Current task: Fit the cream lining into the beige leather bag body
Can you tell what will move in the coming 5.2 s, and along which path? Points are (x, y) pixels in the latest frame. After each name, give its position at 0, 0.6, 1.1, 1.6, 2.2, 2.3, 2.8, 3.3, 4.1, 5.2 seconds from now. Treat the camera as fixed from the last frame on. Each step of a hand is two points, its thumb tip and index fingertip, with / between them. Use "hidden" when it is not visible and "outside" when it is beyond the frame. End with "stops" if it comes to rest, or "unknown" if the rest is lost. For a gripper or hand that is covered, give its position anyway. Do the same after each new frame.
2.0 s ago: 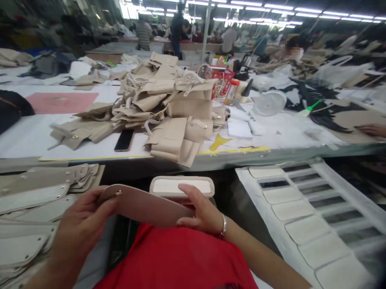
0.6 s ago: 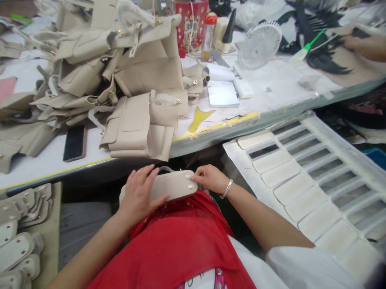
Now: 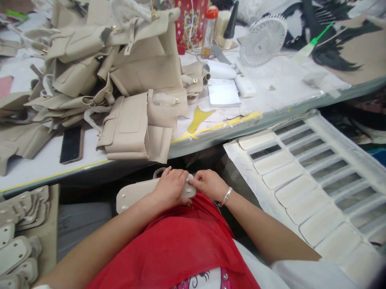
beige oval base panel with metal studs: (154, 193) (152, 194) (153, 193) (151, 193) (152, 193) (152, 193) (150, 194) (143, 196) (142, 197) (146, 196)
left hand: (191, 201)/(189, 175) (187, 202)/(184, 173) (112, 200)/(112, 206) (116, 199)/(116, 205) (117, 200)/(117, 206) (117, 201)/(117, 206) (117, 201)/(116, 207) (113, 200)/(112, 206) (112, 200)/(109, 206) (116, 201)/(112, 195)
right hand: (189, 181)/(197, 187) (188, 182)/(196, 187) (182, 182)/(192, 189) (185, 182)/(194, 186) (185, 181)/(194, 187) (185, 181)/(194, 188) (186, 183)/(195, 187) (126, 214)/(122, 187) (118, 213)/(118, 192) (135, 212)/(133, 187)

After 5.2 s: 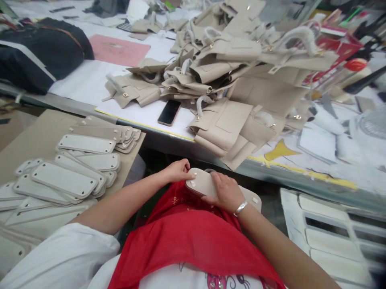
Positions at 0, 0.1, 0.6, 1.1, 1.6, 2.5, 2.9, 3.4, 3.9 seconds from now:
beige leather bag body: hidden hidden (217, 202) (217, 204) (220, 207) (217, 201) (220, 204) (222, 206) (228, 207)
left hand: (195, 178)/(190, 170) (195, 177)/(194, 166) (212, 202)/(218, 177) (217, 201)/(217, 178) (212, 187)/(212, 177) (216, 180)/(215, 176) (208, 176)/(208, 172) (209, 180)/(206, 172) (247, 195)/(246, 192)
right hand: (204, 196)/(210, 175) (213, 201)/(221, 179) (220, 203)/(229, 181) (223, 192)/(229, 185) (241, 199)/(247, 194) (225, 186)/(225, 183) (249, 202)/(246, 191) (257, 204)/(253, 196) (256, 203)/(252, 193)

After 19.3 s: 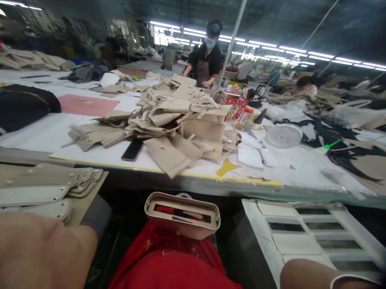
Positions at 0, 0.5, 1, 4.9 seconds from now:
cream lining strip: (277, 210) (277, 210) (277, 210) (298, 209)

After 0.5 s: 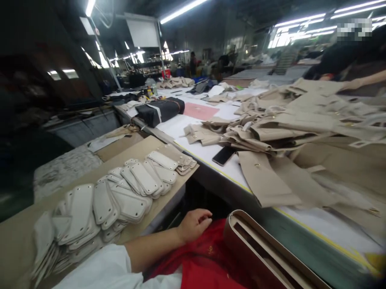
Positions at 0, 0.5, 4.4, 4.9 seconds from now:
left hand: (212, 217)/(214, 213) (204, 200)/(203, 195) unknown

